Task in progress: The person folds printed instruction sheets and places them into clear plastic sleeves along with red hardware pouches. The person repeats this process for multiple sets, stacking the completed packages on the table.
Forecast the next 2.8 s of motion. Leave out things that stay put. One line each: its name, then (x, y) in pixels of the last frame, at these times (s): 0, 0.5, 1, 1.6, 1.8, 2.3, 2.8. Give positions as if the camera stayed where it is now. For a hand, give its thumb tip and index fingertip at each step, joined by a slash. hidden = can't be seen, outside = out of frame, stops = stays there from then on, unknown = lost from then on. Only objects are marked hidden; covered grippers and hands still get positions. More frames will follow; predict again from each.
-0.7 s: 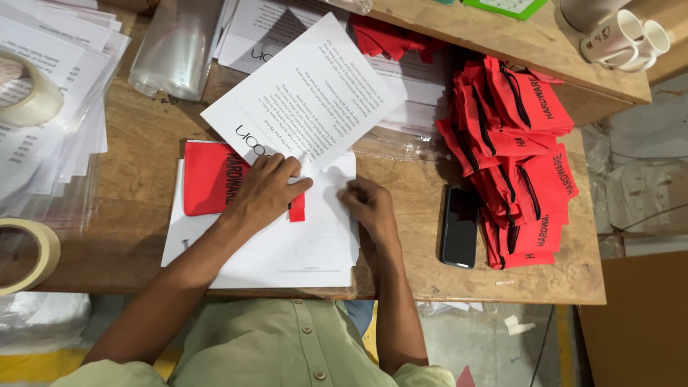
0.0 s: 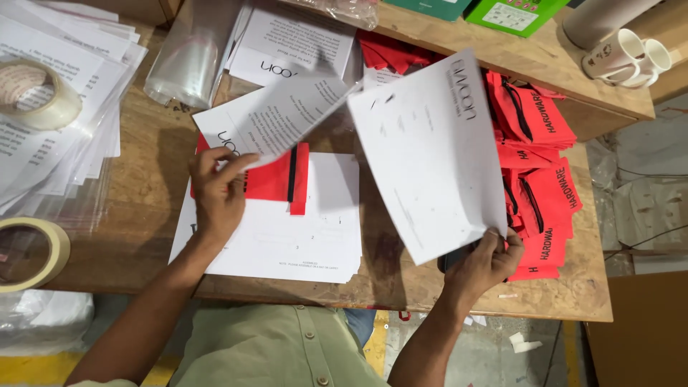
white Swoon care sheet with paragraphs of text: (275, 114) (218, 96) (256, 198) (313, 209) (287, 195) (291, 218) (291, 227)
white Swoon assembly sheet with small diagrams: (432, 159) (322, 204) (320, 201) (308, 184) (310, 177) (312, 192) (298, 218)
left hand: (240, 175)/(257, 160) (182, 167)/(201, 166) (250, 207)/(260, 172) (284, 229)/(285, 219) (293, 230)/(297, 216) (244, 169)/(204, 120) (246, 167)/(236, 155)
right hand: (493, 229)/(498, 229) (411, 215)/(408, 209) (396, 198)/(396, 191) (405, 214)/(400, 193) (378, 223)/(400, 197) (371, 230)/(398, 201) (370, 244)/(379, 209)

